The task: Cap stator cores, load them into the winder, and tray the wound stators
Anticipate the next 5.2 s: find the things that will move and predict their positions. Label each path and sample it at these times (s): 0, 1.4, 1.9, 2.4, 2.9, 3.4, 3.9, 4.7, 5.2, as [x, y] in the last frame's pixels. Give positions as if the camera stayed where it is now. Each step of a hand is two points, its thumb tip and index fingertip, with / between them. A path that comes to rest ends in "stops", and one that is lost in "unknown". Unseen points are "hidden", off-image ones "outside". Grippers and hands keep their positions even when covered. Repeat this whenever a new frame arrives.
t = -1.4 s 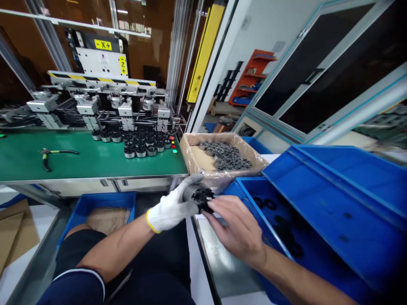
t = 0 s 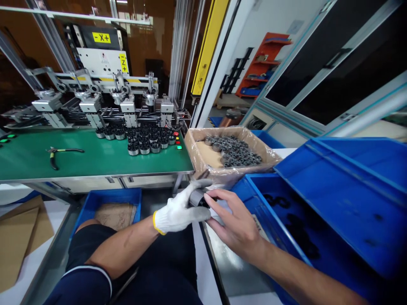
steel stator core: [197, 197] [194, 196] [182, 199] [189, 199] [202, 204] [203, 206] [198, 204] [207, 189] hidden
black plastic end cap: hidden hidden hidden hidden [218, 210] [214, 213] [209, 211] [213, 191] hidden
left hand: [210, 214]/[210, 184] [212, 222]/[214, 186] [180, 208]/[197, 181] [201, 228]/[202, 183] [221, 230]/[212, 189] [224, 242]/[217, 191] [221, 241]/[212, 187] [218, 200]/[214, 179] unknown

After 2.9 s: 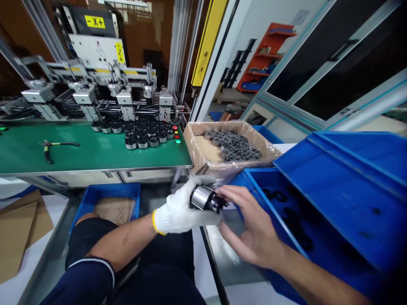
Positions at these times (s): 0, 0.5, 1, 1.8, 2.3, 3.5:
steel stator core: [202, 197] [203, 199] [198, 197] [207, 183] hidden [213, 202]
black plastic end cap: [218, 203] [214, 206] [208, 204] [213, 184] hidden hidden
left hand: [220, 223]/[211, 182] [223, 235]/[217, 184] [221, 234]/[212, 181] [218, 194]/[214, 172] unknown
right hand: [220, 211]/[216, 194] [221, 211]/[220, 202] [218, 212]/[212, 197] [215, 209]/[221, 184] [228, 200]/[230, 181] [223, 208]/[223, 196]

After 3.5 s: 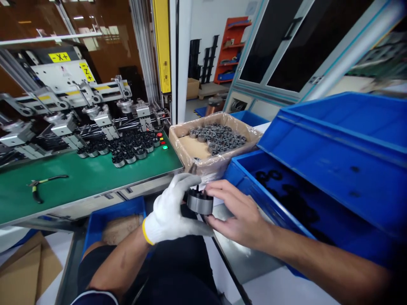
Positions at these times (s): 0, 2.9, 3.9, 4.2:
steel stator core: hidden [179, 177] [182, 199] [184, 200]
left hand: [210, 230]/[201, 181] [186, 189]/[185, 158] [201, 234]/[193, 176] [205, 233]/[194, 179]
right hand: [211, 207]/[204, 196] [254, 169]/[263, 165] [196, 207]/[193, 195] [202, 209]/[191, 202]

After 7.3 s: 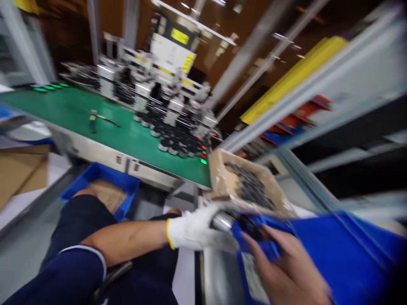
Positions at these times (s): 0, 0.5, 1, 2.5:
steel stator core: [222, 222] [218, 220] [219, 225] [271, 278]
left hand: [256, 267]/[252, 223] [241, 260]/[236, 211] [237, 265]/[237, 217] [262, 255]/[258, 238]

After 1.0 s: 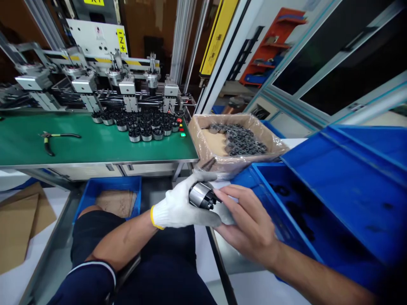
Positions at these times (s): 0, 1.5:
steel stator core: [199, 195] [266, 220]
left hand: [221, 227]/[215, 179] [251, 203]/[247, 188]
right hand: [216, 207]/[213, 194] [199, 212]/[212, 188]

